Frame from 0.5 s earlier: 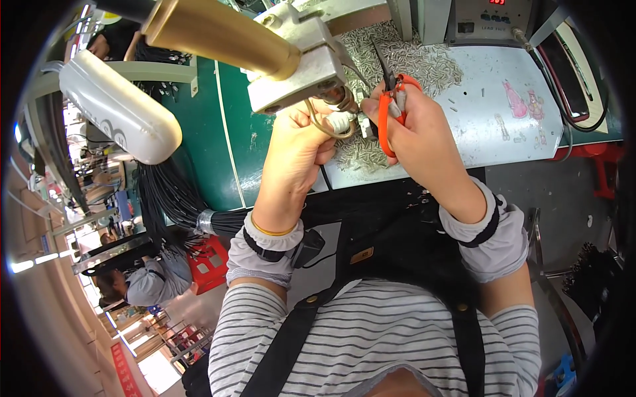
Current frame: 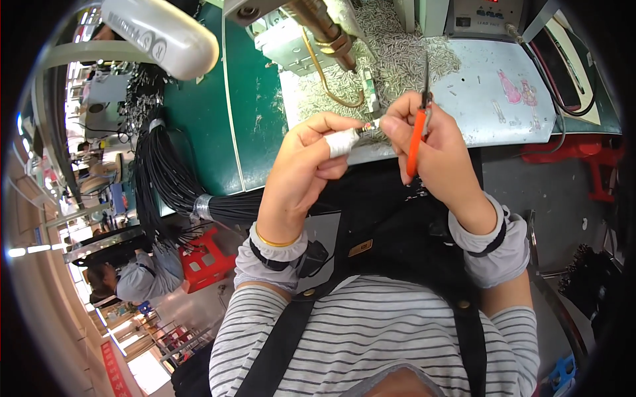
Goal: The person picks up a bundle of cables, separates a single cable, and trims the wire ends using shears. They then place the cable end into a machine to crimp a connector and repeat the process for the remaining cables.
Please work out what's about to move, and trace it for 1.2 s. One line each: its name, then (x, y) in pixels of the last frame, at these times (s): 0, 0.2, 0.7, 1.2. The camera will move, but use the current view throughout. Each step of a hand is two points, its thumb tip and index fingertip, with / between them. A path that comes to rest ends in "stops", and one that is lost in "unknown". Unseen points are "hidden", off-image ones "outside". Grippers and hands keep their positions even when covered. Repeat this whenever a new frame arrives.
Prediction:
orange-handled shears: (419, 125) (428, 171) (498, 110) (493, 102)
black cable with metal connector: (369, 126) (348, 148) (393, 173) (394, 178)
left hand: (345, 131)/(356, 126) (332, 140)/(369, 154) (374, 185)/(387, 172) (374, 207)/(378, 182)
right hand: (386, 119)/(393, 131) (397, 176)/(399, 189) (490, 125)/(491, 101) (525, 98)/(519, 66)

